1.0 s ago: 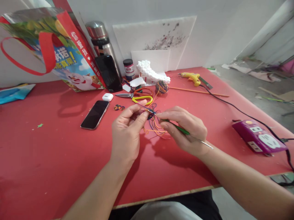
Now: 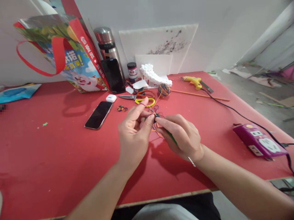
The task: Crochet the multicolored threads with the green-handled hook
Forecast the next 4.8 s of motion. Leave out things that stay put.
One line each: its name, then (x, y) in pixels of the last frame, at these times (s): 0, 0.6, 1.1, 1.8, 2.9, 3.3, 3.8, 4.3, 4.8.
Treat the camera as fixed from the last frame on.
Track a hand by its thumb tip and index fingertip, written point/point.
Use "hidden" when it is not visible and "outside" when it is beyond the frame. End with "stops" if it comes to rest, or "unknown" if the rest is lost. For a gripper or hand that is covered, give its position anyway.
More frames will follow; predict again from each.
green-handled crochet hook: (172, 137) (189, 134) (196, 118) (189, 115) (194, 116) (190, 121) (186, 116) (181, 121) (179, 124)
multicolored thread crochet piece: (155, 119) (153, 118) (156, 126) (158, 132) (161, 123) (159, 122) (160, 117) (159, 120) (157, 120)
left hand: (156, 114)/(154, 101) (151, 115)/(159, 100) (156, 125)/(169, 107) (158, 128)/(165, 109) (164, 120)/(161, 102) (163, 118)/(158, 103) (163, 117)/(157, 111) (167, 118)/(157, 101) (162, 115)/(147, 93)
right hand: (158, 129)/(153, 121) (166, 127)/(161, 127) (172, 118)/(173, 123) (181, 115)/(175, 120) (182, 118)/(176, 118) (179, 125)/(171, 121) (175, 114)/(167, 109) (165, 120)/(161, 114) (169, 120)/(160, 116)

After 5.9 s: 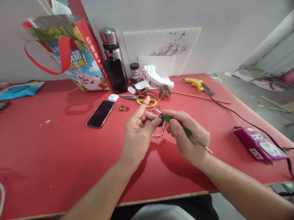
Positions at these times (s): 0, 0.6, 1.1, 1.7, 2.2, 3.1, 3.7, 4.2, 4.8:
green-handled crochet hook: (179, 125) (181, 127) (193, 122) (200, 120) (185, 118) (180, 129) (184, 119) (203, 119) (204, 117)
multicolored thread crochet piece: (160, 120) (158, 121) (156, 121) (159, 128) (158, 122) (164, 121) (165, 129) (169, 135) (166, 129)
left hand: (166, 117)/(153, 95) (167, 121)/(157, 96) (163, 125)/(158, 98) (169, 127)/(168, 109) (168, 122)/(161, 101) (172, 121)/(163, 98) (172, 130)/(176, 106) (173, 136)/(183, 111) (172, 133)/(176, 107)
right hand: (170, 122)/(161, 113) (171, 128)/(163, 114) (179, 122)/(171, 117) (192, 121)/(180, 120) (181, 113)/(171, 112) (169, 126)/(164, 114) (187, 101)/(174, 120) (196, 106)/(186, 125) (195, 104)/(184, 120)

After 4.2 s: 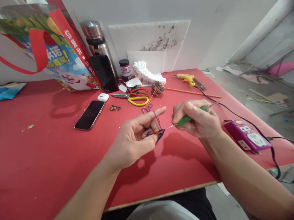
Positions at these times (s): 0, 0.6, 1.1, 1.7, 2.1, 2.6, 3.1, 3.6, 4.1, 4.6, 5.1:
green-handled crochet hook: (190, 117) (191, 115) (189, 124) (173, 145) (164, 148) (176, 145) (186, 119) (185, 120) (185, 127) (184, 117) (185, 128)
multicolored thread crochet piece: (158, 134) (155, 129) (152, 126) (146, 124) (145, 120) (144, 121) (150, 130) (147, 128) (147, 128) (151, 132) (146, 130)
left hand: (162, 136)/(171, 109) (161, 132)/(165, 105) (159, 128)/(158, 105) (148, 119)/(147, 102) (145, 114)/(147, 97) (144, 117)/(156, 104) (150, 129)/(169, 128) (147, 124)/(161, 114) (147, 128)/(166, 123) (148, 130)/(164, 114) (146, 127)/(159, 112)
right hand: (183, 103)/(174, 123) (181, 102)/(173, 118) (172, 114)/(168, 129) (152, 135)/(146, 128) (148, 132)/(142, 123) (158, 132)/(148, 132) (164, 117)/(171, 128) (167, 116)/(168, 124) (163, 123)/(167, 134) (164, 115)/(173, 125) (163, 124)/(166, 134)

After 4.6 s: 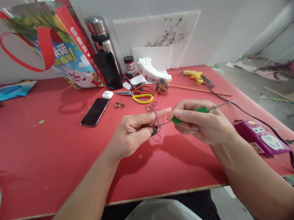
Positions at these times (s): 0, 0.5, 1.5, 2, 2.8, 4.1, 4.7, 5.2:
green-handled crochet hook: (190, 115) (192, 127) (186, 122) (182, 117) (180, 115) (176, 123) (177, 116) (172, 113)
multicolored thread crochet piece: (154, 130) (150, 128) (155, 129) (154, 123) (153, 119) (151, 123) (153, 116) (148, 116)
left hand: (152, 128)/(169, 112) (150, 125)/(164, 110) (159, 123)/(164, 102) (157, 118)/(157, 109) (158, 116)/(152, 99) (159, 117)/(150, 96) (160, 115)/(150, 94) (156, 112)/(145, 96)
right hand: (169, 113)/(178, 123) (168, 122)/(170, 132) (175, 116)/(171, 122) (172, 107)/(167, 113) (171, 110)/(166, 111) (169, 121)/(161, 118) (170, 108)/(164, 109) (161, 108)/(159, 109)

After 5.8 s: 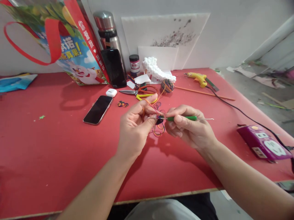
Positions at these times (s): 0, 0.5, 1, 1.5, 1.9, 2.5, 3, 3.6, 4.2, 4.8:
green-handled crochet hook: (183, 119) (186, 114) (184, 114) (183, 128) (191, 125) (206, 118) (194, 116) (188, 118) (186, 120) (181, 127)
multicolored thread crochet piece: (159, 120) (162, 117) (161, 116) (162, 120) (160, 118) (160, 121) (166, 119) (161, 116) (163, 117) (162, 119)
left hand: (163, 113)/(160, 101) (165, 113)/(161, 101) (168, 112)/(160, 99) (173, 116)/(160, 99) (171, 116)/(158, 95) (171, 118)/(164, 97) (177, 118)/(166, 98) (166, 111)/(162, 96) (173, 116)/(161, 97) (172, 116)/(161, 103)
right hand: (176, 118)/(172, 116) (178, 109)/(173, 110) (177, 107)/(170, 109) (171, 125)/(168, 115) (180, 122)/(173, 115) (193, 116)/(184, 114) (189, 106)/(179, 111) (182, 113)/(176, 111) (179, 115)/(172, 111) (169, 123)/(164, 113)

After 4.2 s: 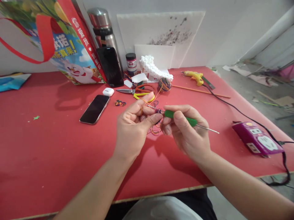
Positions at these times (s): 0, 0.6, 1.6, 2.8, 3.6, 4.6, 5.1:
green-handled crochet hook: (181, 118) (176, 124) (187, 125) (194, 115) (194, 116) (187, 121) (185, 118)
multicolored thread crochet piece: (158, 116) (158, 117) (162, 119) (162, 126) (163, 124) (165, 115) (160, 120)
left hand: (168, 113)/(156, 95) (168, 113)/(157, 102) (174, 126)/(164, 98) (163, 122)/(171, 102) (170, 122)/(167, 103) (173, 119)/(160, 98) (169, 121)/(159, 99)
right hand: (175, 112)/(167, 109) (165, 121)/(160, 111) (168, 119)/(161, 114) (182, 109)/(177, 118) (181, 109)/(175, 116) (176, 114)/(166, 110) (179, 109)/(167, 113)

